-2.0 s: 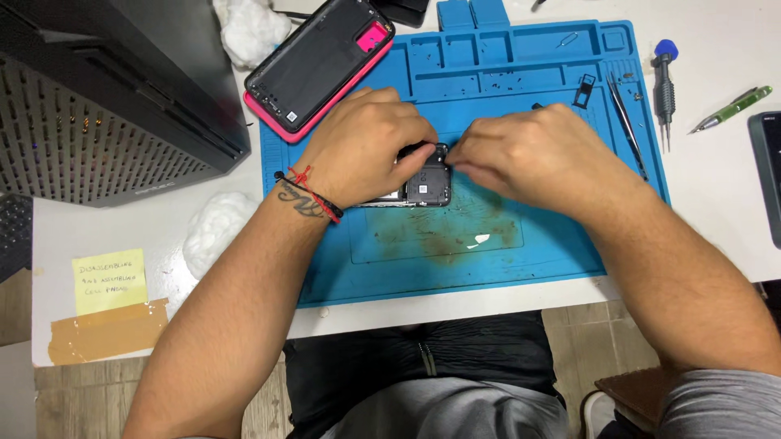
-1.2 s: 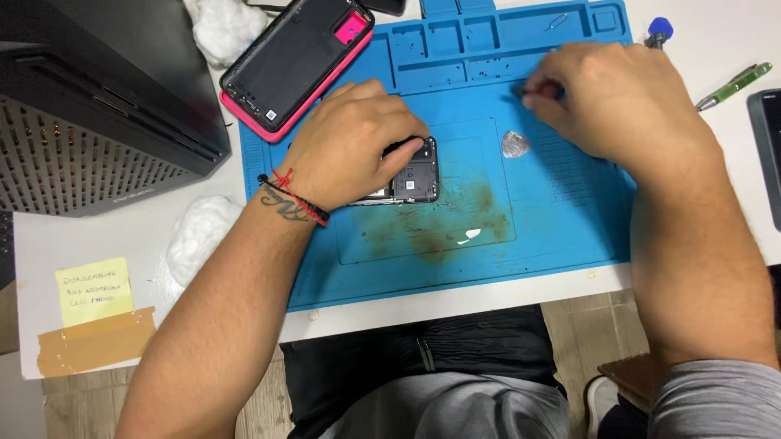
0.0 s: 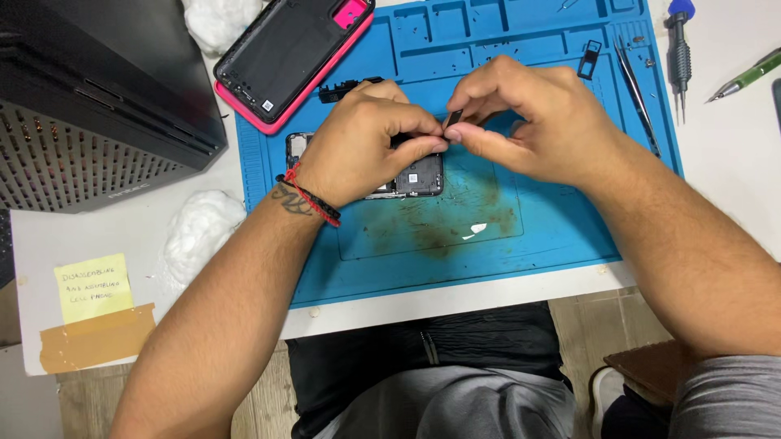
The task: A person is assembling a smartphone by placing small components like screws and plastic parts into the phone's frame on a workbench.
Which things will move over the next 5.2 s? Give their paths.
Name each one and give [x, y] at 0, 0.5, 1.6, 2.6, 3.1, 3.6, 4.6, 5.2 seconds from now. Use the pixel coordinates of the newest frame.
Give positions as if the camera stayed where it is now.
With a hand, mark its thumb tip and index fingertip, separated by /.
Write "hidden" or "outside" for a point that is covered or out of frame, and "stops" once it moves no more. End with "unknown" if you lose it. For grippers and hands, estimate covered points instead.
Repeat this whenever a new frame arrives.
left hand: [445, 148]/[441, 144] [443, 154]/[439, 150] [440, 152]/[430, 157] [436, 122]/[431, 108] [437, 125]/[430, 107] [436, 126]/[429, 113] [438, 129]/[433, 119] [440, 131]/[432, 120]
right hand: [452, 134]/[458, 102] [450, 141]/[467, 125] [438, 146]/[465, 136] [525, 50]/[504, 50] [526, 43]/[495, 55] [543, 42]/[518, 37] [541, 48]/[514, 49] [545, 46]/[521, 49]

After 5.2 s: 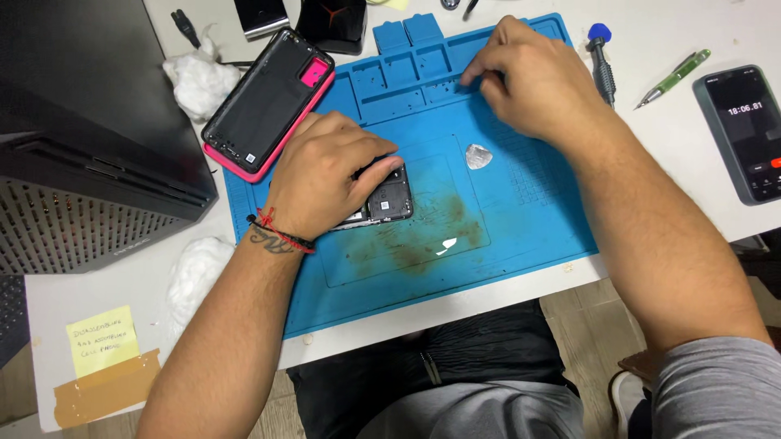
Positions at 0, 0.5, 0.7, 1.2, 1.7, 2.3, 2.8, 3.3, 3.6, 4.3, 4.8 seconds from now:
opened smartphone with exposed battery: [348, 196] [347, 197] [347, 199] [346, 197] [345, 197] [345, 199] [347, 198] [362, 193] [363, 197] [367, 210] [364, 213]
left hand: [401, 162]/[393, 154] [401, 161]/[393, 154] [401, 163]/[393, 156] [400, 164]/[393, 155] [399, 163]/[392, 157] [361, 146]/[369, 103] [392, 225]/[388, 164] [418, 210]/[385, 150] [394, 196]/[374, 157] [393, 197]/[377, 165] [382, 175]/[350, 180]
right hand: [486, 79]/[466, 84] [470, 91]/[443, 95] [459, 96]/[434, 101] [460, 94]/[441, 92] [465, 93]/[441, 87] [489, 65]/[477, 18] [478, 65]/[465, 45] [439, 132]/[418, 126] [435, 165]/[413, 165] [437, 193]/[424, 173] [436, 198]/[427, 196]

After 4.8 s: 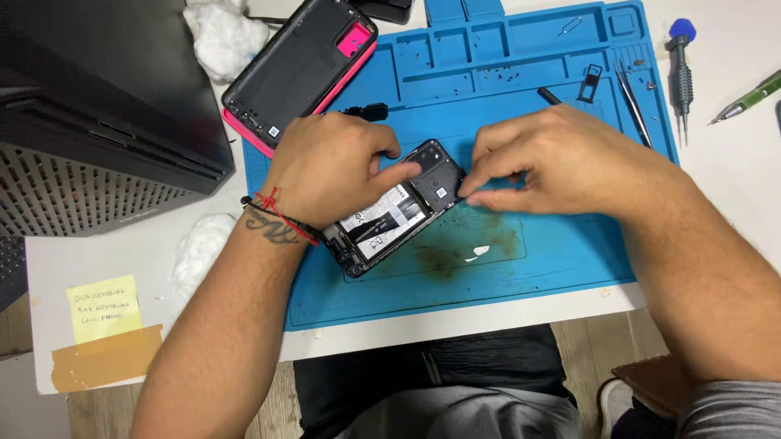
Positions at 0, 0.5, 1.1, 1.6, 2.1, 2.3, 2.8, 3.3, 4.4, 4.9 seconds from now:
opened smartphone with exposed battery: [393, 210] [398, 208] [394, 209] [394, 209] [405, 217] [402, 221] [406, 207] [417, 187] [424, 196] [424, 196]
black plastic speaker cover: [359, 113] [359, 113] [359, 113] [359, 113] [359, 113] [359, 113] [359, 113] [365, 114] [429, 111] [441, 149]
left hand: [417, 169]/[381, 170] [432, 198]/[391, 156] [431, 196]/[397, 157] [418, 164]/[377, 174] [386, 161]/[351, 185] [410, 165]/[424, 138] [430, 165]/[441, 152] [368, 128]/[345, 116] [417, 123]/[416, 81] [429, 170]/[415, 148]
right hand: [475, 203]/[465, 199] [469, 209]/[469, 206] [456, 216]/[458, 209] [455, 209]/[459, 195] [457, 152]/[463, 146] [423, 269]/[411, 235] [411, 286]/[372, 281] [432, 267]/[393, 265] [451, 120]/[455, 89] [460, 140]/[451, 119]

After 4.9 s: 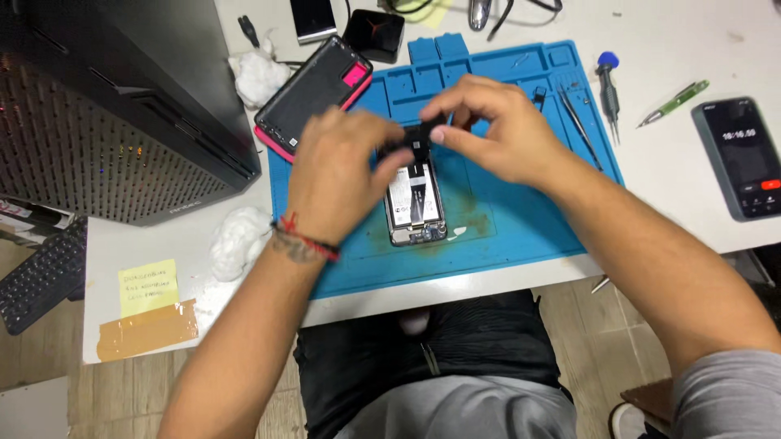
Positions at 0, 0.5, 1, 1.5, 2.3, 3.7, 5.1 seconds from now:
black plastic speaker cover: [416, 133] [417, 210] [417, 230] [419, 232] [420, 230] [419, 230] [451, 183]
left hand: [411, 156]/[400, 140] [423, 226]/[403, 191] [409, 241]/[403, 218] [406, 244]/[397, 223] [405, 237]/[400, 235] [403, 259]/[401, 235] [421, 230]/[422, 174]
right hand: [432, 132]/[425, 116] [431, 235]/[426, 203] [444, 222]/[430, 218] [442, 233]/[436, 220] [444, 235]/[442, 235] [447, 240]/[439, 232] [490, 225]/[492, 212]

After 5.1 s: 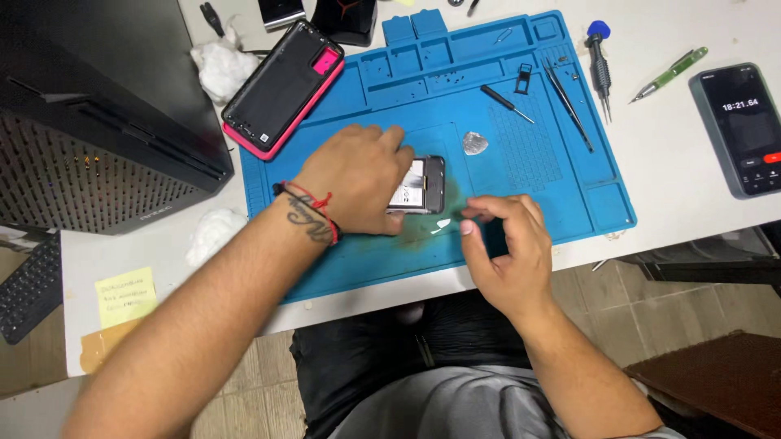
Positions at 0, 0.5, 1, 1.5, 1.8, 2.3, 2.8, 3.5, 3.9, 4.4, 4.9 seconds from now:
opened smartphone with exposed battery: [384, 185] [382, 176] [374, 172] stops
left hand: [400, 224]/[398, 165] [400, 208]/[394, 148] [378, 141]/[377, 132] [392, 153]/[393, 147] [404, 176]/[404, 177] [406, 178]/[399, 186] [405, 176]/[395, 186] [404, 176]/[395, 185] [404, 176]/[394, 187] [406, 175]/[396, 185] [408, 171]/[407, 170]
right hand: [467, 219]/[468, 205] [460, 211]/[460, 185] [465, 70]/[472, 72] [477, 77]/[479, 73] [446, 128]/[446, 129] [433, 140]/[439, 137] [433, 144]/[443, 142] [435, 143]/[445, 144] [460, 145]/[449, 146] [451, 134]/[434, 126] [497, 107]/[512, 88]

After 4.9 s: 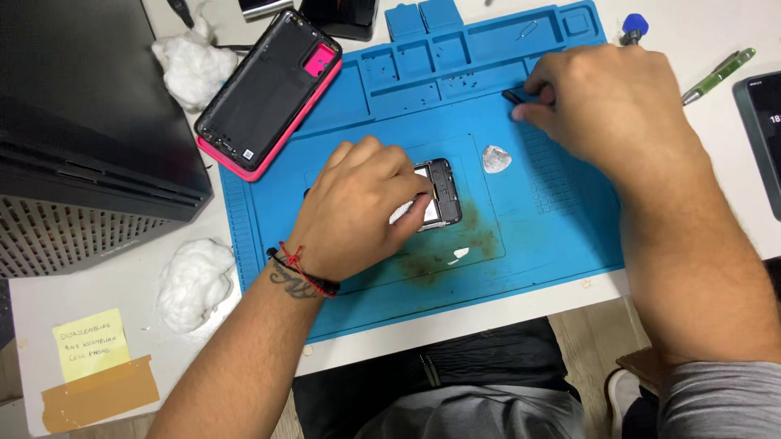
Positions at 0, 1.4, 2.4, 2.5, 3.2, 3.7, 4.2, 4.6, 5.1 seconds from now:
small black-handled screwdriver: [521, 104] [454, 126] [454, 130] [454, 130] [450, 136] stops
left hand: [428, 198]/[425, 196] [438, 221]/[441, 182] stops
right hand: [522, 113]/[538, 91] [450, 136]/[458, 116] [450, 138]/[459, 117] [451, 139]/[459, 116] [449, 152]/[452, 122] [438, 162]/[448, 153] [436, 152]/[456, 126] [441, 142]/[457, 126] [449, 144]/[466, 127]

